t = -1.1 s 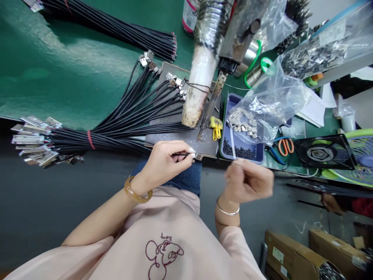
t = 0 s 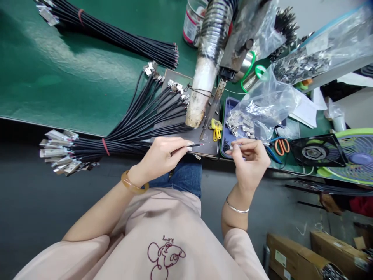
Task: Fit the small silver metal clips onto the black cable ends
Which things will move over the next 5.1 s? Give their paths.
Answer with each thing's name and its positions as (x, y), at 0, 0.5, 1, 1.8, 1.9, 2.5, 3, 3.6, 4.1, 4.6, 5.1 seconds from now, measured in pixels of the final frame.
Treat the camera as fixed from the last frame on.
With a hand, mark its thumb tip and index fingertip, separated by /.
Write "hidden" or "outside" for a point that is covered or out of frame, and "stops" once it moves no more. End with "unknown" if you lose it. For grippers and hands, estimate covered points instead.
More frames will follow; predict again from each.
fanned black cable bundle with red band: (121, 145) (128, 145) (128, 146) stops
small silver metal clip: (231, 147) (201, 146) (198, 148) (197, 149) (197, 149) (197, 147) (206, 146) (201, 143) stops
left hand: (188, 147)/(193, 148) (196, 149)/(194, 154) (194, 152)/(186, 162) (194, 154)/(188, 162) (194, 154)/(191, 161) (195, 154)/(195, 157) (193, 149)/(191, 154) (195, 146)/(195, 151) (196, 142)/(195, 148) (197, 143)/(194, 149) (195, 146)/(198, 150)
right hand: (233, 145)/(237, 152) (206, 150)/(203, 150) (202, 153)/(199, 153) (201, 156)/(197, 155) (200, 156)/(197, 156) (201, 151)/(199, 155) (208, 152)/(208, 151) (204, 152)/(204, 155) (203, 152)/(201, 155) (201, 153)/(200, 156) (205, 149)/(203, 151)

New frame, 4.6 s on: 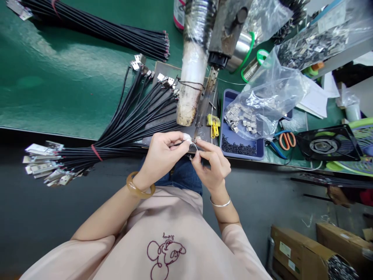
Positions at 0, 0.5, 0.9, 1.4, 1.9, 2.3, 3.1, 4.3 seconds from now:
small silver metal clip: (196, 141) (196, 143) (197, 140) (197, 142) (195, 144) (195, 141) (199, 150) (198, 148)
left hand: (191, 142)/(188, 149) (189, 146)/(192, 150) (190, 143)/(190, 148) (189, 144)/(192, 149) (191, 145)/(191, 147) (191, 145)/(190, 148) (190, 152)/(193, 153) (190, 151)/(192, 153)
right hand: (197, 153)/(194, 157) (200, 148)/(198, 151) (199, 148)/(197, 152) (200, 149)/(198, 154) (199, 150)/(198, 153) (198, 146)/(195, 152) (204, 146)/(206, 149) (202, 149)/(203, 151)

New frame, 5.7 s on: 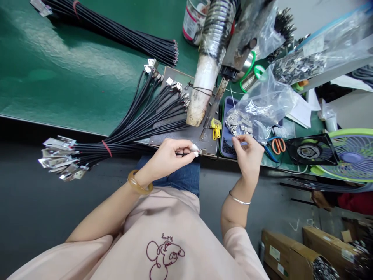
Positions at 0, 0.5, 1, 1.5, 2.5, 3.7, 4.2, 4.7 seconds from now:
small silver metal clip: (203, 151) (203, 146) (202, 142) (202, 143) (203, 147) (202, 144) hidden hidden
left hand: (196, 154)/(197, 157) (196, 152)/(194, 155) (197, 149)/(194, 151) (198, 151)/(193, 152) (197, 150)/(197, 151) (196, 146)/(195, 150) (193, 154)/(197, 153) (189, 135)/(191, 139)
right hand: (232, 139)/(233, 142) (228, 142)/(228, 144) (243, 140)/(243, 143) (207, 145)/(201, 150) (235, 151)/(238, 145) (206, 148)/(204, 152) (259, 147)/(262, 146) (236, 138)/(235, 140)

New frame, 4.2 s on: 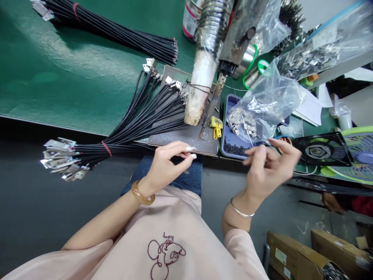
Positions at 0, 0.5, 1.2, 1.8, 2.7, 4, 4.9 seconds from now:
small silver metal clip: hidden (236, 134) (203, 148) (198, 146) (203, 143) (201, 141) (201, 139)
left hand: (192, 154)/(196, 152) (187, 135)/(190, 139) (194, 150)/(194, 152) (198, 155)/(191, 162) (197, 147)/(196, 150) (197, 142)/(197, 147) (196, 142)/(197, 147)
right hand: (260, 146)/(263, 145) (238, 136)/(237, 139) (206, 152)/(205, 153) (200, 154)/(196, 153) (209, 153)/(208, 154) (202, 148)/(200, 152) (203, 145)/(200, 150)

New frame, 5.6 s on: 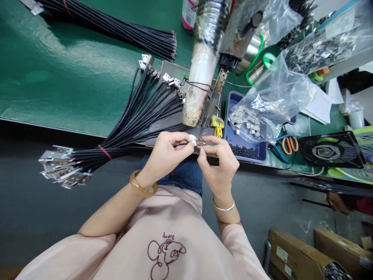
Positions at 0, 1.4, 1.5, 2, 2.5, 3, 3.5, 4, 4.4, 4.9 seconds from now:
small silver metal clip: (200, 142) (199, 143) (199, 144) (196, 182) (203, 154) (204, 154) (201, 143) (202, 143) (201, 143) (201, 152)
left hand: (196, 144)/(196, 147) (196, 146)/(197, 146) (196, 147)/(196, 148) (192, 176)/(186, 182) (200, 157)/(197, 159) (202, 152)/(195, 160) (194, 151)/(192, 153) (195, 151)/(192, 153) (195, 151)/(192, 154) (194, 156)/(191, 160)
right hand: (203, 149)/(202, 155) (202, 148)/(200, 154) (202, 149)/(201, 153) (241, 139)/(240, 144) (241, 139)/(241, 143) (232, 138)/(231, 138) (231, 141)/(232, 144) (203, 150)/(202, 149) (202, 150)/(202, 149) (204, 147)/(206, 142)

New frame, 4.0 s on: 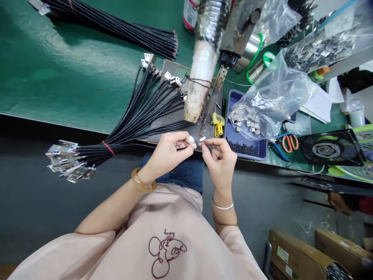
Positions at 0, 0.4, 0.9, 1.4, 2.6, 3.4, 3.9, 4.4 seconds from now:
small silver metal clip: (202, 139) (202, 139) (201, 148) (202, 144) (203, 146) hidden hidden hidden
small silver metal clip: hidden hidden hidden hidden hidden (235, 130) (206, 146) (198, 145)
left hand: (196, 147)/(192, 150) (196, 148)/(193, 150) (194, 152)/(192, 156) (197, 144)/(194, 149) (195, 147)/(195, 153) (189, 135)/(191, 139) (197, 148)/(195, 152) (202, 150)/(193, 158)
right hand: (203, 146)/(203, 146) (203, 146)/(203, 145) (205, 143)/(206, 139) (236, 150)/(238, 140) (226, 148)/(227, 148) (236, 133)/(238, 136) (212, 148)/(212, 151) (201, 150)/(198, 148)

